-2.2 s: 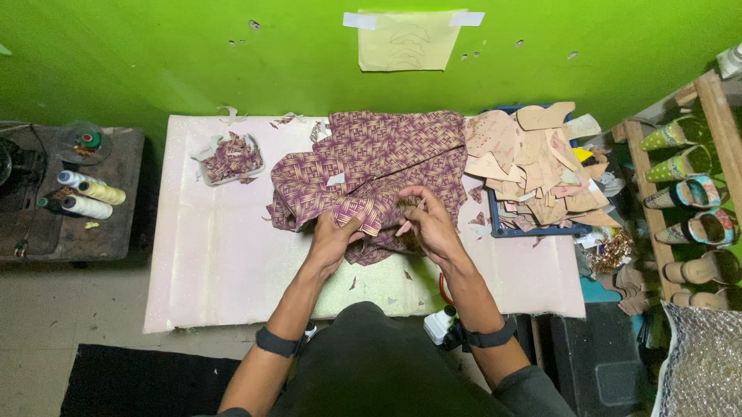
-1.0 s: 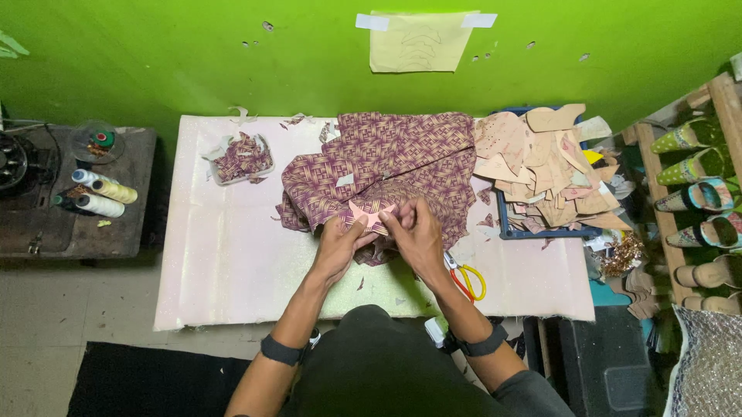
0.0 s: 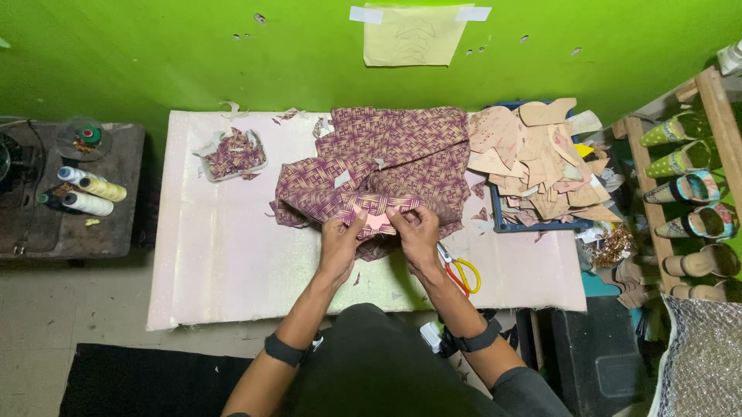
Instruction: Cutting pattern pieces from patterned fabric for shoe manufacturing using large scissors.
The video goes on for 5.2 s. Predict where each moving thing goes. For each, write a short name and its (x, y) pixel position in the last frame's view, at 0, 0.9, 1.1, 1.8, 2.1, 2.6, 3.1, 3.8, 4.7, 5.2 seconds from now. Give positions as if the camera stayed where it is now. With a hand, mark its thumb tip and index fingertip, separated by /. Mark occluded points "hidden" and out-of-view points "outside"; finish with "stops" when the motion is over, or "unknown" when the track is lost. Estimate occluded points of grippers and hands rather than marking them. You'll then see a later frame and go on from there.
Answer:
purple patterned fabric: (378, 170) (376, 171) (378, 173) (377, 170) (377, 167) (399, 169) (384, 175) (389, 173) (383, 166) (388, 166)
small pink pattern template: (376, 219) (377, 219) (374, 221) (368, 220) (363, 218) (362, 218) (360, 226) (369, 210) (378, 216) (380, 216)
large scissors with orange and yellow handles: (457, 268) (457, 268) (457, 268) (457, 268) (457, 268) (453, 273) (447, 272) (470, 257) (468, 199) (469, 199)
left hand: (364, 214)/(371, 212) (368, 218)/(368, 207) (365, 217)/(366, 206) (371, 224)/(368, 210) (365, 221)/(361, 208) (365, 222)/(361, 219) (362, 230)/(359, 222) (372, 215)/(366, 197) (381, 220)/(382, 211) (391, 222)/(383, 207)
right hand: (390, 211)/(393, 208) (390, 212)/(395, 204) (388, 213)/(392, 207) (385, 212)/(389, 207) (384, 238)/(387, 226) (455, 282)/(462, 269) (447, 284)/(458, 270) (445, 273)/(445, 272) (407, 211)/(431, 203) (405, 208)/(433, 202)

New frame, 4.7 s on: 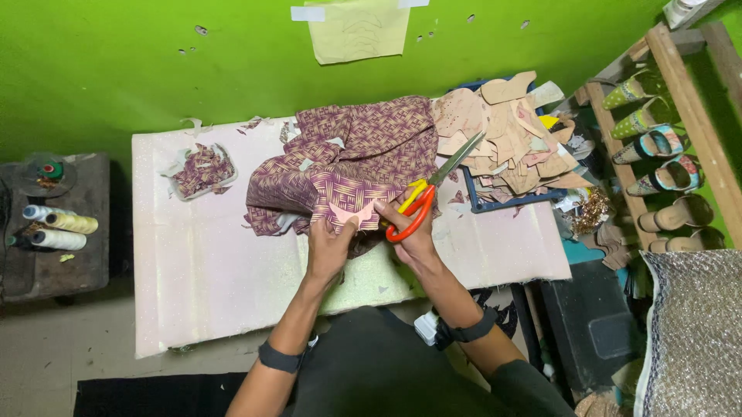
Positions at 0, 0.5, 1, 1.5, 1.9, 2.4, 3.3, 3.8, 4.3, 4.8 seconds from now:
purple patterned fabric: (350, 166) (356, 165) (356, 167) (360, 169) (361, 171) (358, 171) (357, 171) (355, 176) stops
small pink pattern template: (352, 215) (354, 216) (349, 215) (340, 200) (341, 206) (344, 211) (351, 214) (342, 217) (330, 233) (334, 237)
large scissors with orange and yellow handles: (428, 188) (427, 188) (419, 199) (403, 261) (394, 256) (387, 249) (389, 249) (400, 254) (410, 263) (411, 261)
left hand: (355, 219)/(356, 210) (365, 220)/(356, 206) (358, 217)/(348, 200) (351, 202)/(346, 190) (352, 208)/(347, 196) (356, 214)/(354, 202) (362, 216)/(358, 201) (350, 223)/(342, 196) (336, 244)/(337, 201) (339, 250)/(344, 209)
right hand: (380, 207)/(403, 196) (378, 204)/(405, 194) (391, 210)/(404, 206) (407, 269)/(391, 285) (402, 255)/(378, 278) (394, 249)/(370, 269) (402, 245)/(380, 272) (411, 254)/(404, 284) (429, 266)/(423, 285) (436, 258)/(416, 279)

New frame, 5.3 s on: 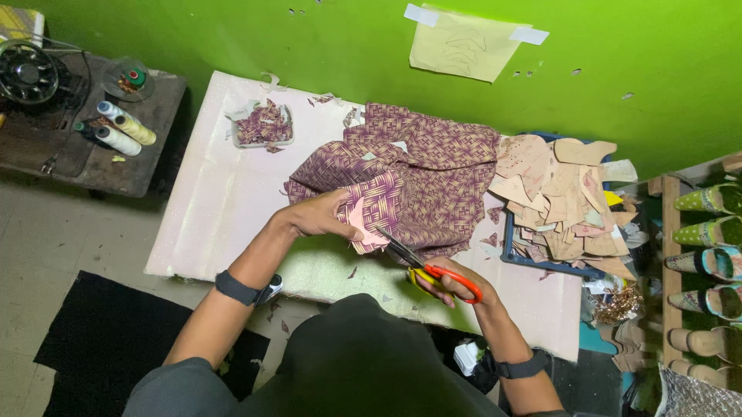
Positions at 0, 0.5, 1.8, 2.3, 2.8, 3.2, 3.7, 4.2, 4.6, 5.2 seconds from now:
purple patterned fabric: (400, 177) (400, 178) (401, 176) (398, 175) (396, 175) (395, 176) (398, 180) (401, 181) (390, 189) (390, 189)
small pink pattern template: (362, 226) (365, 230) (386, 230) (390, 227) (394, 232) (381, 239) (369, 251) (356, 261) (325, 262) (346, 206)
large scissors with orange and yellow handles: (422, 269) (424, 269) (412, 266) (410, 265) (405, 265) (408, 262) (411, 263) (413, 263) (412, 253) (422, 207)
left hand: (360, 239)/(377, 208) (362, 247)/(381, 216) (385, 240)/(394, 201) (392, 238)/(399, 203) (395, 244)/(405, 213) (375, 250)/(394, 213) (360, 265)/(385, 240) (344, 273)/(368, 263) (317, 277)/(327, 266) (350, 222)/(329, 152)
right hand: (453, 282)/(428, 292) (459, 282)/(428, 289) (438, 281)/(410, 288) (432, 279)/(399, 279) (424, 275)/(390, 274) (439, 277)/(401, 279) (443, 275)/(414, 287) (444, 279)/(420, 285) (446, 276)/(424, 274) (390, 235)/(393, 222)

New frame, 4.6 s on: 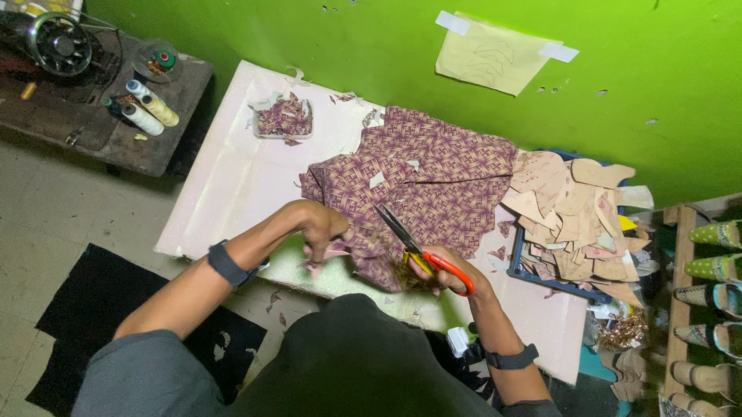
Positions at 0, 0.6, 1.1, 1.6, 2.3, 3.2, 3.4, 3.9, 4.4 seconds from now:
small pink pattern template: (329, 254) (358, 197) (374, 212) stops
large scissors with orange and yellow handles: (417, 253) (432, 207) (446, 207) (446, 209) (451, 214) stops
left hand: (320, 268)/(331, 258) (361, 214)/(348, 142) (378, 226)/(368, 174) (363, 205)/(362, 198) (364, 212)/(359, 199) (362, 206)/(360, 197) (362, 208)/(357, 197) (361, 203)/(358, 194) (363, 203)/(362, 188)
right hand: (449, 278)/(426, 276) (398, 231)/(402, 219) (399, 216)/(420, 211) (397, 216)/(422, 213) (404, 212)/(426, 211) stops

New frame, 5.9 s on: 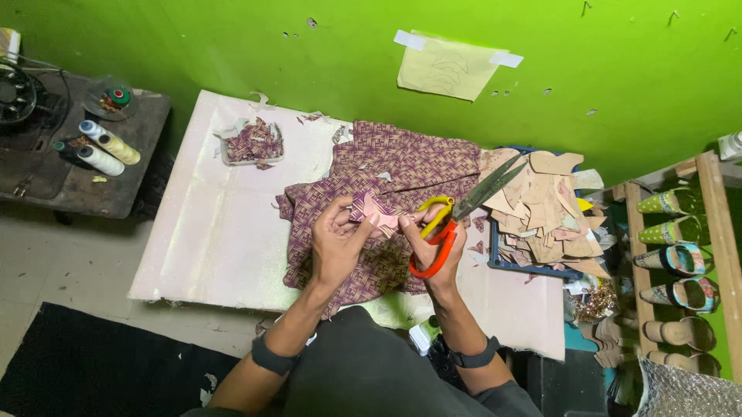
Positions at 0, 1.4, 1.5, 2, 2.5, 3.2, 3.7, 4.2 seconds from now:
small pink pattern template: (379, 217) (381, 218) (382, 219) (378, 214) (381, 215) (392, 242) (393, 242) (379, 218)
left hand: (373, 218)/(365, 201) (379, 225)/(375, 195) (377, 225)/(373, 197) (376, 222)/(368, 192) (377, 220)/(368, 191) (387, 236)/(383, 196) (384, 236)/(394, 227) (380, 230)/(388, 212)
right hand: (406, 219)/(427, 219) (400, 237)/(418, 230) (397, 245)/(417, 230) (403, 232)/(420, 226) (405, 231)/(422, 227) (400, 221)/(419, 216) (403, 219)/(423, 212) (399, 232)/(415, 227)

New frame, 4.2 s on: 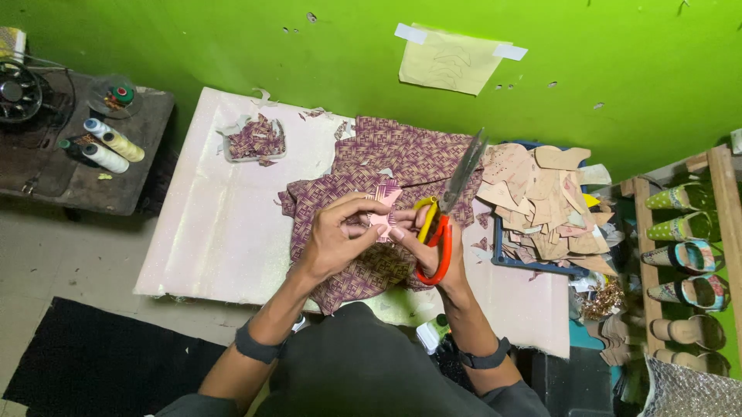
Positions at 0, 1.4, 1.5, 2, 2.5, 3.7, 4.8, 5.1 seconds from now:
small pink pattern template: (380, 215) (371, 210) (373, 211) (377, 213) (358, 198) (364, 203) (368, 204) (370, 208)
large scissors with orange and yellow handles: (442, 214) (446, 225) (443, 225) (437, 228) (428, 262) (408, 267) (412, 270) (410, 273)
left hand: (381, 228)/(389, 210) (371, 221)/(380, 186) (371, 222)/(382, 189) (383, 231)/(386, 190) (366, 214)/(368, 170) (370, 224)/(376, 181) (373, 228)/(380, 183) (374, 231)/(383, 184)
right hand: (401, 229)/(417, 224) (409, 237)/(424, 234) (406, 241)/(421, 236) (398, 239)/(415, 233) (423, 284)/(421, 266) (407, 292)/(409, 280) (415, 295)/(416, 290) (412, 299)/(412, 290)

